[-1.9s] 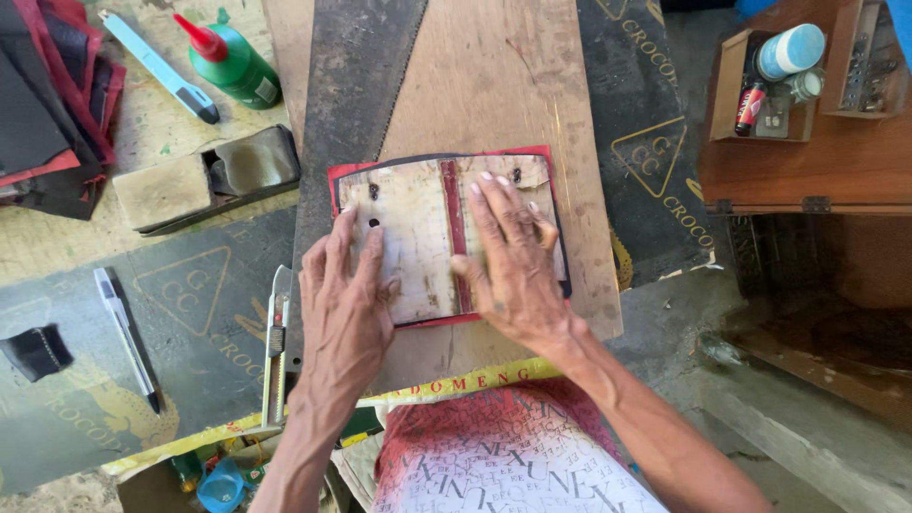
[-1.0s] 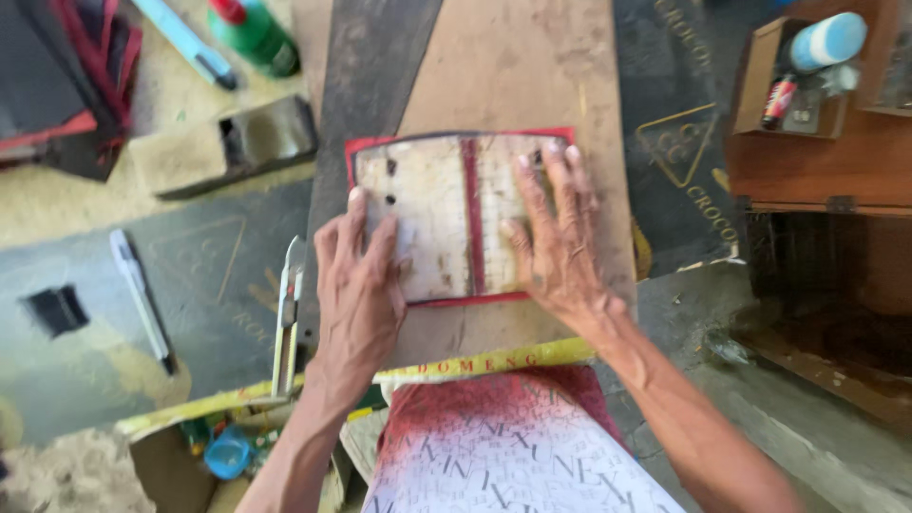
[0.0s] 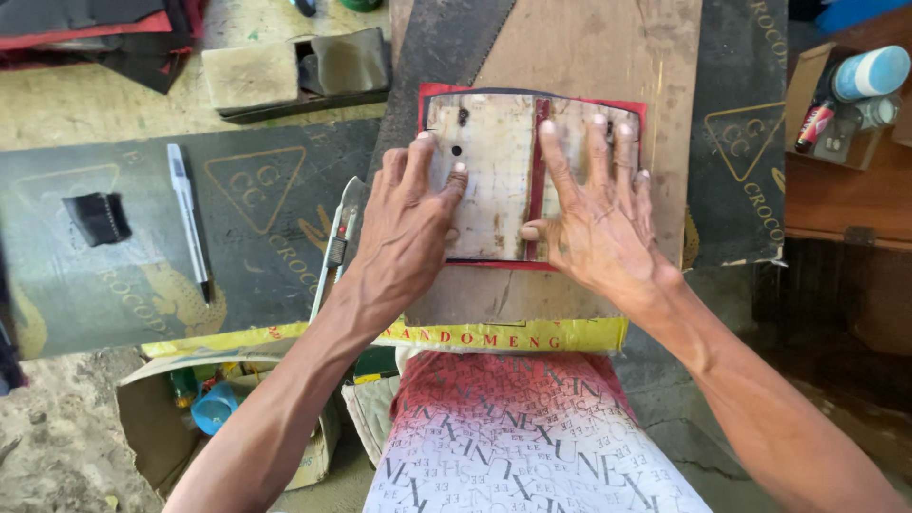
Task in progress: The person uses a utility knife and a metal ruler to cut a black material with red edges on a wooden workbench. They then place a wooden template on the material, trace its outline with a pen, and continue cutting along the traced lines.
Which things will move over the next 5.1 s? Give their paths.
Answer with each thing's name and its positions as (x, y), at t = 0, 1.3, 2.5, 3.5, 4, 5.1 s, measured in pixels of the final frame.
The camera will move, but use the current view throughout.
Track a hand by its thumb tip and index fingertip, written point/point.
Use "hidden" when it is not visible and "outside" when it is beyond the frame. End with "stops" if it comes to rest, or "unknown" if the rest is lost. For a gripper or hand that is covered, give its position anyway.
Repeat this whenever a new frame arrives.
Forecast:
clear ballpoint pen with white cap: (190, 222) (194, 219) (669, 244) (668, 260) (680, 276) (688, 312)
left hand: (447, 228)/(464, 166) (205, 261)/(181, 253) (625, 239)/(629, 228) (631, 249)/(632, 197) (627, 258)/(630, 267) (641, 283)/(636, 224)
right hand: (525, 232)/(550, 128) (484, 246)/(505, 131) (489, 232)/(523, 164) (478, 246)/(522, 172) (485, 255)/(518, 183) unknown

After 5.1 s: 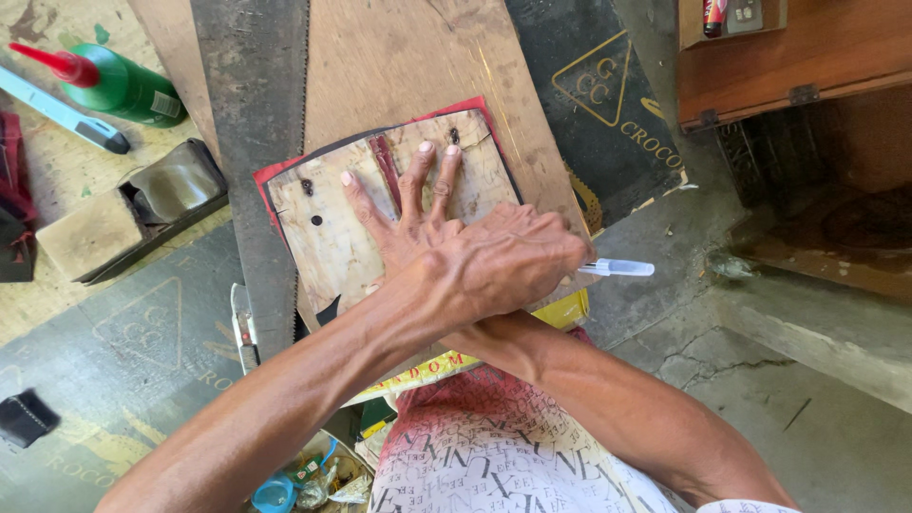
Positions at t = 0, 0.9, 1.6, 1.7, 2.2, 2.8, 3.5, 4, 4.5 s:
clear ballpoint pen with white cap: (598, 266) (594, 256) (591, 204) (578, 179) (570, 190) (566, 164) (514, 74) (483, 48) (492, 50)
left hand: (536, 263)/(517, 202) (509, 236)/(518, 207) (534, 215)/(572, 201) (542, 201)/(572, 185) (510, 197)/(511, 199) (525, 195)/(528, 194) (505, 110)/(495, 102) (481, 87)/(485, 72) (500, 77)/(486, 74)

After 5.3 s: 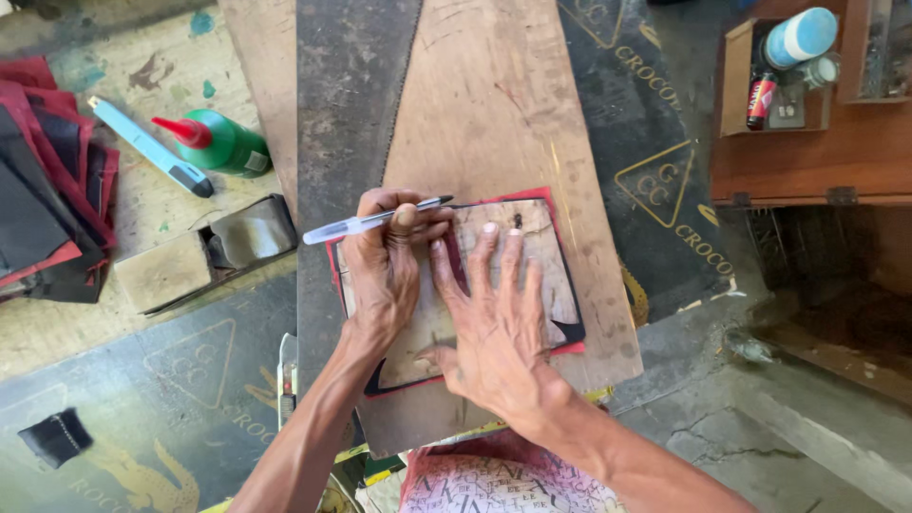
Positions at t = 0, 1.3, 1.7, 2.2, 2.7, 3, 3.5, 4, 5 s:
clear ballpoint pen with white cap: (378, 219) (499, 177) (520, 165) (483, 165) (531, 159) (497, 179) (288, 308) (271, 307) (396, 240)
left hand: (411, 205)/(416, 201) (500, 203)/(502, 179) (532, 195)/(531, 168) (493, 197)/(492, 172) (541, 181)/(532, 168) (492, 200)/(490, 179) (314, 288)/(325, 278) (305, 276)/(311, 267) (371, 247)/(378, 222)
right hand: (427, 359)/(443, 240) (424, 339)/(445, 250) (424, 340)/(444, 242) (423, 336)/(445, 260) (424, 339)/(441, 243) (423, 334)/(441, 247) (423, 345)/(425, 241) (421, 342)/(385, 243) (420, 338)/(396, 245)

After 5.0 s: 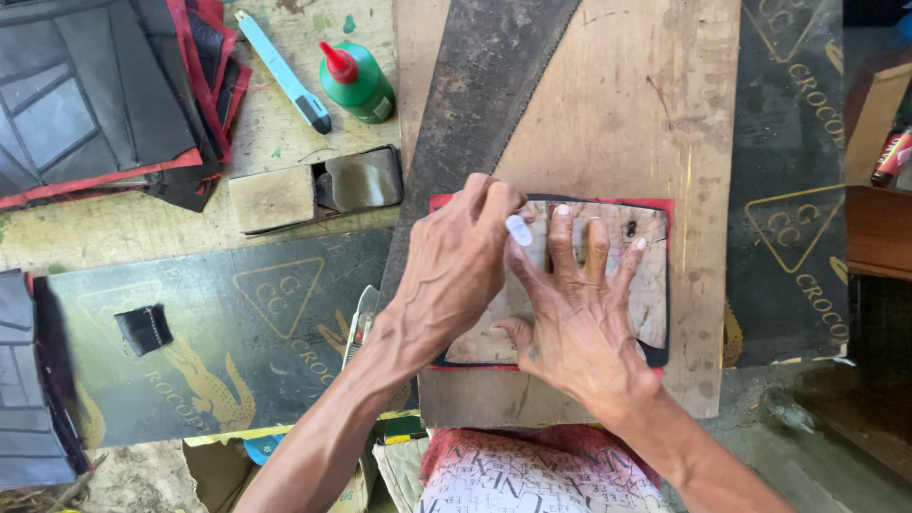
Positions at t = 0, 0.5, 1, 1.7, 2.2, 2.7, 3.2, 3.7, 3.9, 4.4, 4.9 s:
clear ballpoint pen with white cap: (517, 227) (519, 211) (546, 174) (608, 151) (524, 168) (430, 182) (410, 218) (420, 227) (420, 235) (406, 255) (407, 299)
left hand: (488, 226)/(505, 204) (510, 218)/(519, 196) (557, 196)/(556, 180) (603, 179)/(611, 165) (541, 196)/(546, 176) (459, 194)/(465, 185) (435, 214)/(430, 201) (443, 225)/(431, 214) (438, 227)/(431, 216) (428, 247)/(421, 236) (431, 274)/(424, 262)
right hand: (500, 327)/(509, 230) (499, 323)/(526, 222) (499, 320)/(531, 226) (500, 317)/(528, 229) (500, 318)/(527, 220) (500, 319)/(507, 217) (505, 320)/(484, 219) (505, 318)/(475, 215) stops

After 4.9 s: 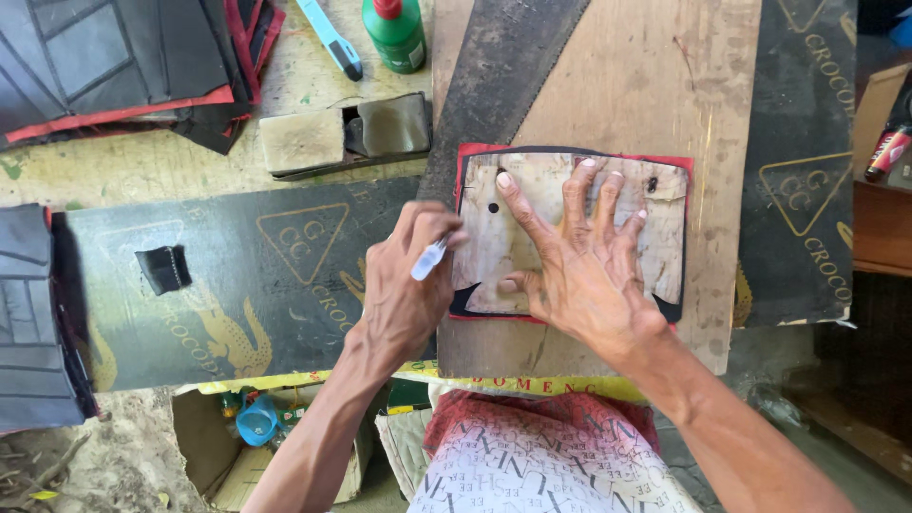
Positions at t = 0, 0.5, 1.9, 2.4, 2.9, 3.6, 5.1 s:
clear ballpoint pen with white cap: (435, 252) (410, 263) (432, 279) (476, 270) (453, 295) (446, 284) (472, 283)
left hand: (459, 230)/(455, 215) (436, 280)/(430, 273) (440, 293)/(443, 277) (457, 295)/(459, 276) (448, 315)/(457, 298) (453, 306)/(459, 291) (439, 319)/(466, 287)

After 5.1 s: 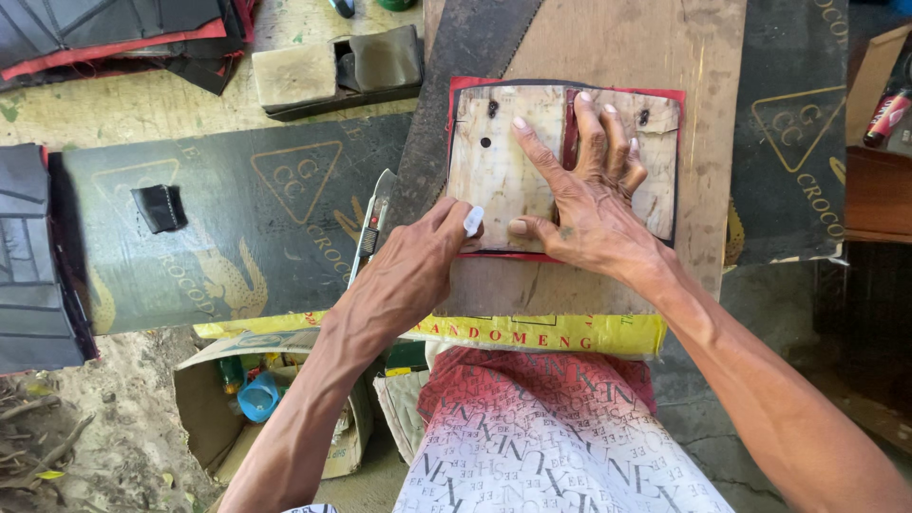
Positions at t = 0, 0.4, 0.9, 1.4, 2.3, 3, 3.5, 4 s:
clear ballpoint pen with white cap: (473, 224) (508, 237) (485, 227) (513, 231) (497, 228) (571, 295) (586, 300) (574, 305)
left hand: (440, 261)/(467, 226) (463, 258)/(487, 233) (468, 257)/(486, 232) (484, 258)/(503, 232) (476, 264)/(503, 236) (578, 292)/(609, 269) (597, 297)/(627, 274) (579, 302)/(618, 276)
right hand: (514, 235)/(516, 134) (518, 232)/(516, 131) (519, 238)/(518, 137) (519, 237)/(519, 138) (593, 246)/(536, 159) (617, 247)/(547, 165) (617, 246)/(547, 166) (623, 241)/(551, 163)

